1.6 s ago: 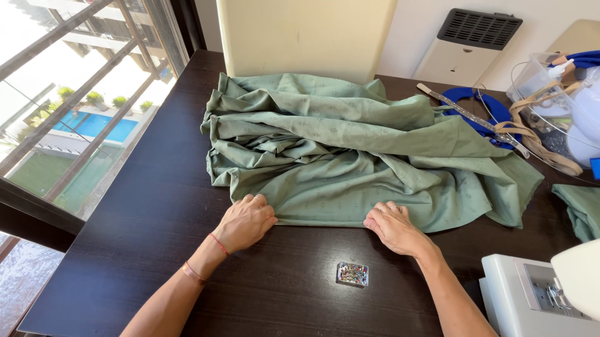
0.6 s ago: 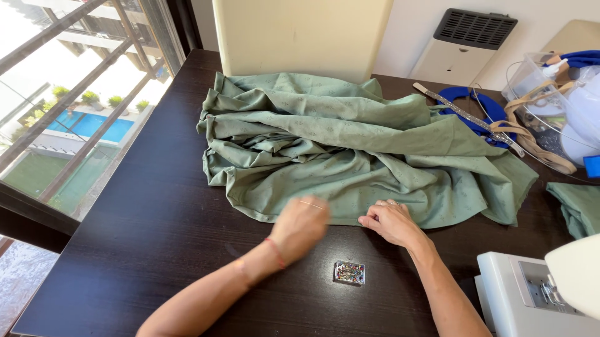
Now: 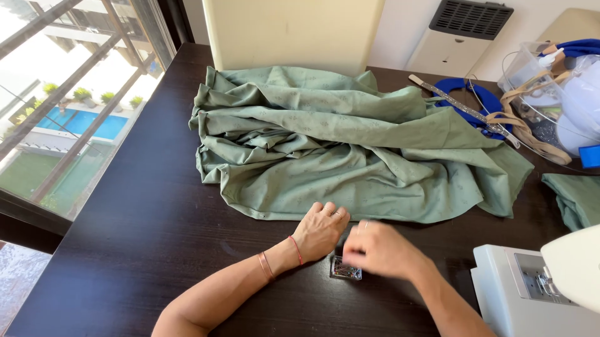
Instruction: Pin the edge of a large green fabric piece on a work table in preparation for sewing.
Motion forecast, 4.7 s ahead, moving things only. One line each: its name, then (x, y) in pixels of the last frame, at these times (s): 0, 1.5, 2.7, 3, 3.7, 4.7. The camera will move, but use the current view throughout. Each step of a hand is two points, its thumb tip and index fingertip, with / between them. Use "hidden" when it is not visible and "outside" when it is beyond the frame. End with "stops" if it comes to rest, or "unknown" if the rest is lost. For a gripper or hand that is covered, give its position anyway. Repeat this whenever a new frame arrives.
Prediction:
sewing pin: hidden (349, 259) (345, 217) (347, 217) hidden hidden
left hand: (335, 228)/(341, 220) (339, 228)/(347, 213) (330, 226)/(330, 225) (331, 230)/(331, 226) (327, 215)/(327, 219) (276, 199)/(270, 203)
right hand: (345, 258)/(351, 261) (350, 262)/(352, 260) (351, 219)/(352, 219) (351, 219)/(354, 218) (360, 220)/(364, 203) (396, 212)/(391, 210)

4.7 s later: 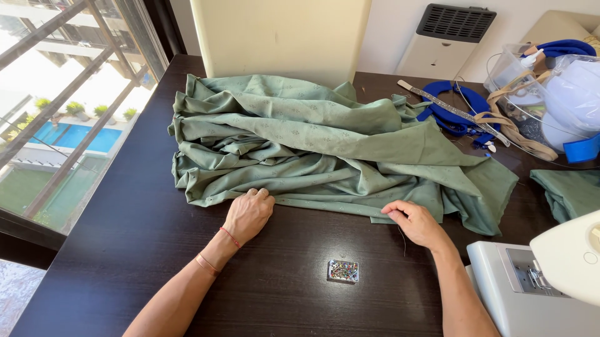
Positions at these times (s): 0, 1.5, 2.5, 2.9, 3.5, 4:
left hand: (271, 205)/(265, 209) (270, 203)/(265, 208) (364, 218)/(368, 214) stops
right hand: (389, 213)/(385, 212) (381, 208)/(388, 216) (385, 214)/(390, 206) (339, 269)/(342, 269) (346, 262)/(340, 258) (354, 249)/(352, 244)

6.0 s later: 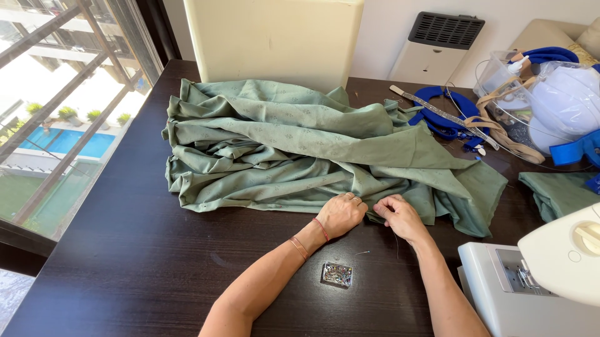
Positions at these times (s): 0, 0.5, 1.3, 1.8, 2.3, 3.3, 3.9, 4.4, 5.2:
large green fabric: (323, 152) (324, 151) (324, 151) (324, 152) (323, 152) (323, 148) (300, 148) (301, 151) (309, 155)
sewing pin: (372, 211) (372, 209) (370, 210) (368, 209) (369, 209) (309, 242) stops
left hand: (361, 210)/(359, 212) (359, 209)/(357, 212) (358, 211)/(355, 213) (360, 209)/(355, 216) (364, 211)/(355, 217) (326, 159)/(317, 168) (256, 160)/(246, 168) (348, 189)/(359, 159) (296, 200)/(294, 200)
right hand: (376, 206)/(377, 210) (375, 206)/(377, 210) (372, 206)/(374, 211) (369, 206)/(373, 210) (369, 206)/(374, 212) (408, 203)/(409, 187) (413, 189)/(421, 182) (388, 194)/(408, 204) (350, 177)/(357, 180)

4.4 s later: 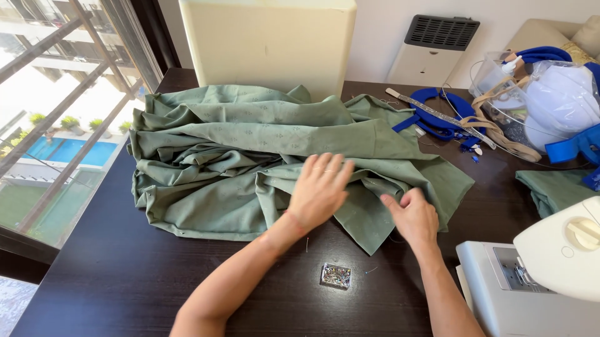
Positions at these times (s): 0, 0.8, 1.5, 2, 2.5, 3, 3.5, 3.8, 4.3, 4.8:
left hand: (341, 193)/(351, 163) (292, 205)/(290, 206) (285, 234)/(246, 197) (241, 189)/(237, 184) (262, 207)/(264, 202) (270, 244)/(277, 223) (284, 245)/(272, 236) (270, 232)/(260, 230) (268, 235)/(259, 234) (264, 232)/(255, 232)
right hand: (382, 197)/(403, 206) (344, 181)/(352, 184) (332, 243)/(343, 240) (376, 207)/(367, 200) (378, 233)/(367, 217) (360, 248)/(355, 238) (353, 236)/(353, 234) (355, 229)/(356, 232) (351, 233)/(359, 235) (346, 242)/(347, 233)

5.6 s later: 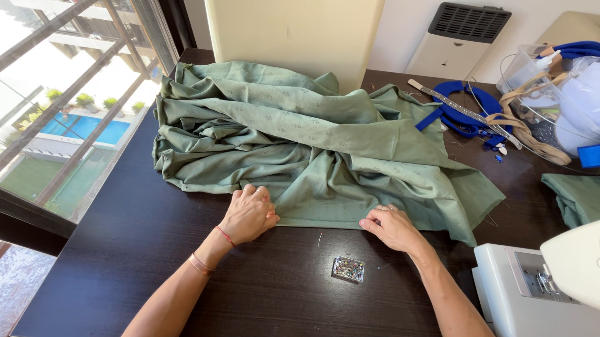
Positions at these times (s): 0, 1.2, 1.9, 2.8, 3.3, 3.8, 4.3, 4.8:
sewing pin: (320, 241) (320, 241) (345, 227) (347, 229) (348, 228) (344, 227) hidden hidden
left hand: (274, 219)/(266, 221) (327, 218)/(343, 229) (336, 225)/(344, 227) (336, 235)/(335, 230) (339, 235)/(337, 231) (338, 232)/(328, 231) (277, 208)/(272, 209) (265, 199)/(258, 202)
right hand: (361, 224)/(370, 230) (348, 231)/(353, 231) (349, 228)/(351, 228) (352, 229)/(356, 230) (355, 227)/(355, 226) (349, 227)/(348, 226) (390, 224)/(382, 215) (397, 215)/(395, 211)

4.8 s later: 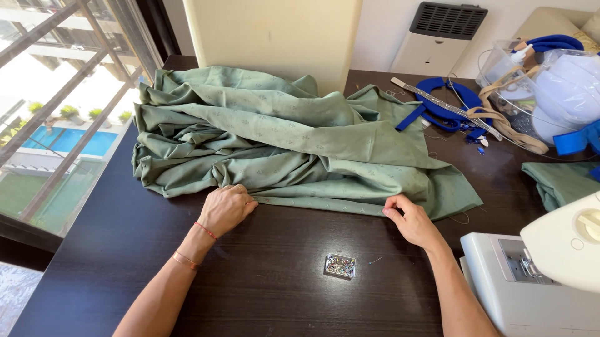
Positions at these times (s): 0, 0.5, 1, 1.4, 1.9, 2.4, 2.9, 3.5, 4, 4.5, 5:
sewing pin with teal head: (376, 261) (376, 261) (376, 261) (376, 261) (376, 261) (376, 261) (376, 261) (376, 261) (376, 261) (367, 262) (364, 259)
left hand: (256, 202)/(249, 205) (253, 206)/(248, 207) (253, 205)/(247, 207) (253, 205)/(247, 207) (253, 204)/(248, 206) (254, 208)/(249, 211) (251, 207)/(245, 210) (319, 222)/(318, 224) (369, 247)/(359, 218) (361, 245)/(362, 216) (359, 245)/(361, 217)
right hand: (386, 211)/(384, 206) (377, 223)/(376, 212) (375, 226)/(377, 207) (377, 222)/(380, 213) (376, 222)/(376, 220) (379, 221)/(380, 224) (374, 216)/(381, 222) (372, 218)/(383, 223) (377, 229)/(383, 230) (369, 262)/(375, 266) (372, 263)/(372, 266)

